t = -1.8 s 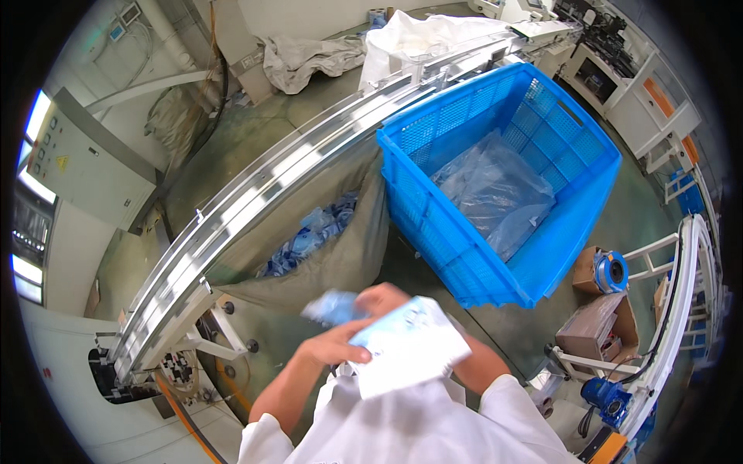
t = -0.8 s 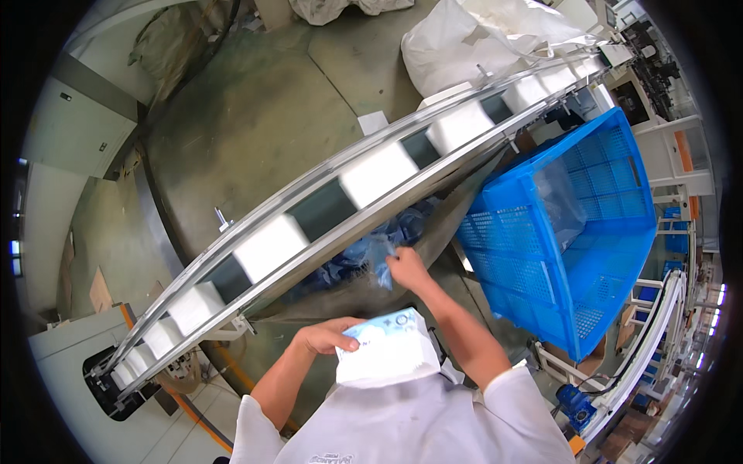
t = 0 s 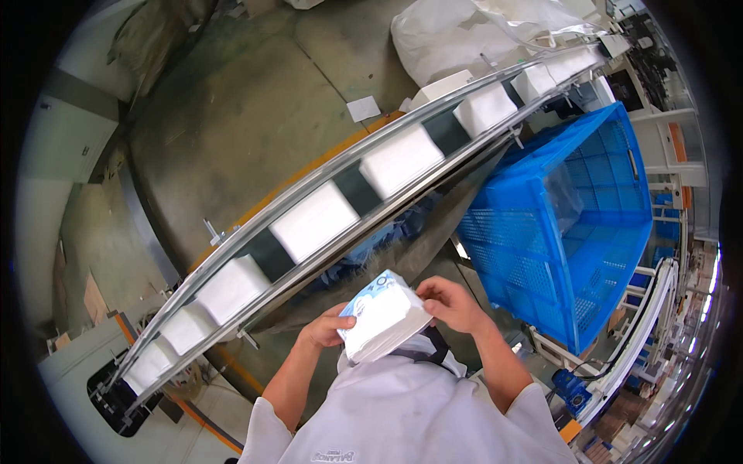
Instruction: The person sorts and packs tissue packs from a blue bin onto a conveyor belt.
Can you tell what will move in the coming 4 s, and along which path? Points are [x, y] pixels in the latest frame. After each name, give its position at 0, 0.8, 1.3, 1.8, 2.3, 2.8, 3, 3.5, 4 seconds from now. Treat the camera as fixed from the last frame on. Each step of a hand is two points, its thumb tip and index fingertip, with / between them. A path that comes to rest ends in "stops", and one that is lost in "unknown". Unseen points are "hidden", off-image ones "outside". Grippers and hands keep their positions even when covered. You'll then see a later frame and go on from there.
white tissue stack: [385, 319] [397, 325] [428, 334] [455, 298] [456, 277] [443, 260] [448, 278] [475, 353] [490, 339]
blue printed tissue wrapper: [369, 298] [380, 292] [404, 311] [379, 244] [374, 249] hidden hidden hidden hidden
crumpled white tissue: hidden hidden hidden [475, 266] [485, 251] [436, 281] [412, 294] [469, 370] [540, 311]
left hand: [352, 323]/[375, 312] [358, 329]/[385, 318] [402, 344]/[407, 310] [369, 267]/[363, 242] [389, 278]/[390, 271] [418, 249]/[433, 233] [412, 265]/[428, 244] [460, 325]/[474, 304] [472, 346]/[472, 313]
right hand: [423, 298]/[418, 296] [413, 315]/[407, 306] [464, 311]/[441, 290] [465, 329]/[496, 279] [462, 317]/[489, 278] [443, 313]/[446, 312] [446, 338]/[443, 341] [514, 378]/[519, 379] [550, 320]/[547, 305]

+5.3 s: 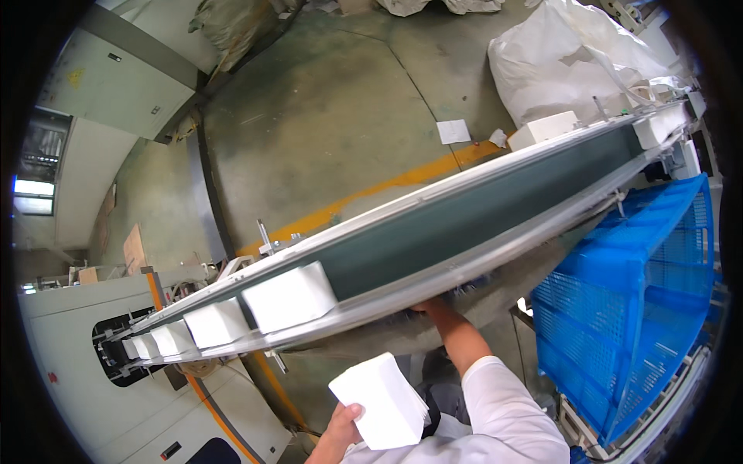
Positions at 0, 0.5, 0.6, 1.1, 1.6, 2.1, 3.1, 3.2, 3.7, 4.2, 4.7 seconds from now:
white tissue stack: [378, 401] [422, 402] [428, 400] [491, 349] [539, 313] [591, 380] [612, 451] [612, 459] outside [614, 440] [625, 364]
crumpled white tissue: hidden [477, 312] [492, 329] [694, 248] hidden hidden hidden hidden hidden hidden hidden
thin bunch of white tissues: hidden hidden hidden hidden hidden hidden hidden hidden outside [638, 437] [679, 381]
left hand: [356, 407]/[374, 385] [400, 405]/[423, 376] [404, 403]/[430, 373] [463, 361]/[483, 317] [525, 328]/[512, 291] [580, 347]/[586, 328] outside/[606, 440] outside/[610, 449] outside/[617, 460] [613, 451]/[619, 417] [624, 378]/[621, 351]
right hand: [401, 301]/[405, 279] [478, 313]/[477, 304] [496, 320]/[491, 310] [701, 238]/[689, 254] [662, 80]/[662, 55] [626, 371]/[635, 378] outside outside outside [637, 445]/[642, 435] [691, 383]/[698, 366]

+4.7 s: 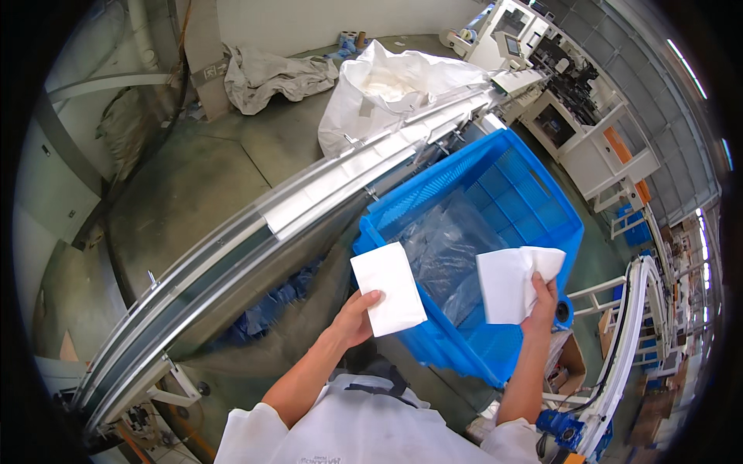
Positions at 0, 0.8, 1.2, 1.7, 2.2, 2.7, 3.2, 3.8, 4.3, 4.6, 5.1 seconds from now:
white tissue stack: [389, 289] [308, 268] [332, 247] [465, 349] [579, 339] [590, 283] [559, 232] [558, 247] stops
folded white tissue sheets: hidden hidden hidden hidden hidden hidden [526, 127] [496, 123] stops
left hand: [378, 293]/[391, 285] [296, 278]/[297, 272] [309, 262]/[328, 239] [455, 351]/[446, 317] [583, 345]/[573, 317] [592, 286]/[582, 274] [567, 234]/[548, 230] [569, 250]/[551, 257] stops
right hand: [536, 273]/[538, 258] [389, 88]/[398, 83] [388, 202]/[369, 203] [482, 374]/[492, 317] [581, 353]/[579, 327] [596, 289]/[596, 269] [549, 151]/[546, 147] [493, 132]/[491, 124] [491, 132]/[488, 124] stops

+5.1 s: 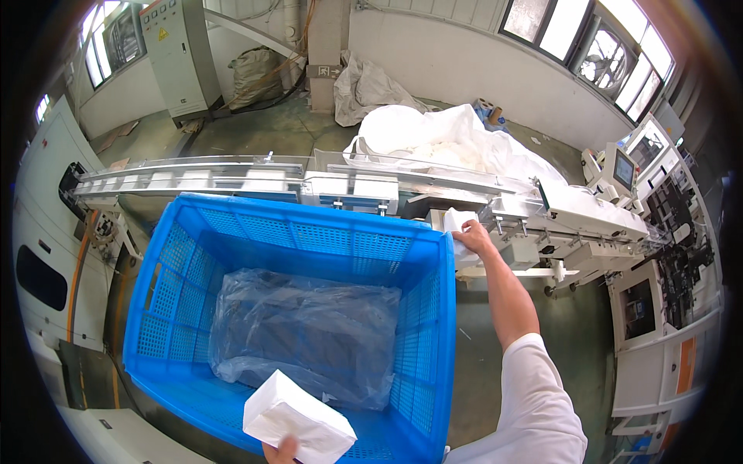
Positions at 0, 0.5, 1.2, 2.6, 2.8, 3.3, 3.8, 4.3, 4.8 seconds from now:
white tissue stack: [298, 422] [302, 423] [328, 420] [101, 397] [85, 382] [71, 320] [76, 272] [94, 234] [96, 207]
folded white tissue sheets: [460, 225] [472, 224] [596, 159] [97, 406] [79, 404] [72, 323] hidden hidden hidden
left hand: [294, 438]/[272, 409] [298, 440]/[276, 412] [326, 446]/[305, 417] [105, 405]/[99, 396] [87, 387]/[86, 381] [76, 329]/[75, 321] [69, 276]/[82, 269] [86, 236]/[92, 225] [92, 198]/[107, 188]
right hand: [455, 233]/[466, 227] [488, 225]/[490, 220] [600, 192]/[601, 179] [92, 403]/[88, 392] [80, 398]/[76, 392] [68, 320]/[68, 309] [71, 273]/[80, 255] [93, 245]/[105, 228] [96, 215]/[113, 192]

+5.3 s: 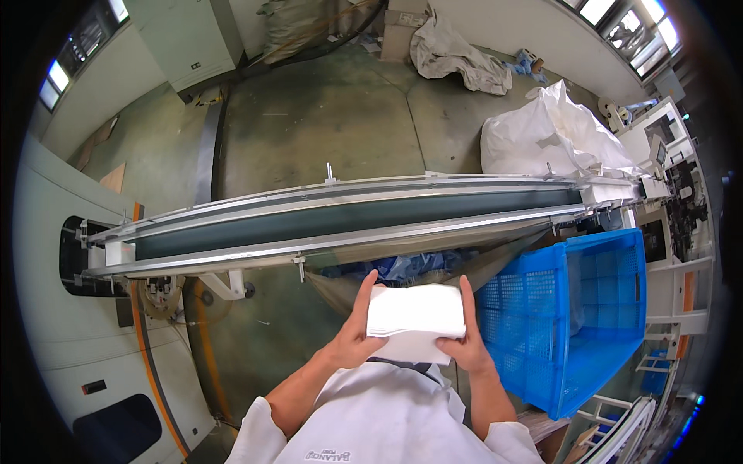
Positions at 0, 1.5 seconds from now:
white tissue stack: [416, 319] [434, 341]
left hand: [384, 340]/[371, 271] [397, 268]/[429, 284]
right hand: [439, 346]/[461, 280] [469, 351]/[482, 295]

